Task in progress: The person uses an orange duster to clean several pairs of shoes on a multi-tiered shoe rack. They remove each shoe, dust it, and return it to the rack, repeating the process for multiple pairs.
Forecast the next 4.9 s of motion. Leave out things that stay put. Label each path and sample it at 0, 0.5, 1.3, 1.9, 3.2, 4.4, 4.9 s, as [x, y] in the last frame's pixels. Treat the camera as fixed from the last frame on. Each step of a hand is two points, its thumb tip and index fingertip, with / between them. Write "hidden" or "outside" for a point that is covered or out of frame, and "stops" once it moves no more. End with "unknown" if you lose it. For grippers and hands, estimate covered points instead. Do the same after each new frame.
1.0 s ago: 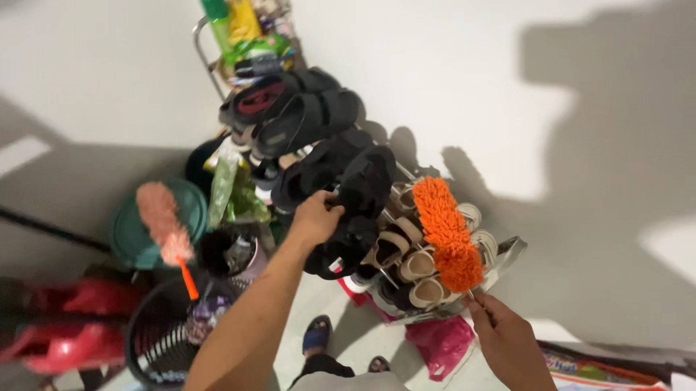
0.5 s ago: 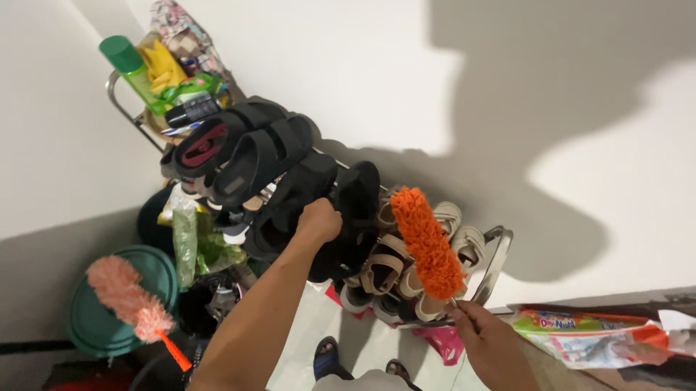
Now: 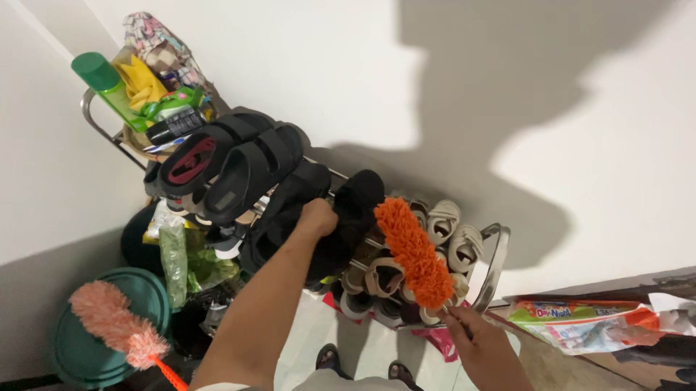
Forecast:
orange duster: [413, 254] [415, 257] [482, 231] [409, 180] [403, 187] [410, 184] [412, 188]
left hand: [329, 216]/[325, 215] [331, 216]/[328, 216] [411, 221]/[404, 209] [397, 227]/[398, 218] [410, 236]/[402, 225] [367, 253]/[362, 245] [392, 243]/[387, 235]
right hand: [450, 323]/[450, 317] [450, 324]/[449, 315] [492, 305]/[481, 306] [430, 242]/[439, 249] [423, 240]/[428, 237] [434, 238]/[438, 240] [430, 241]/[440, 243]

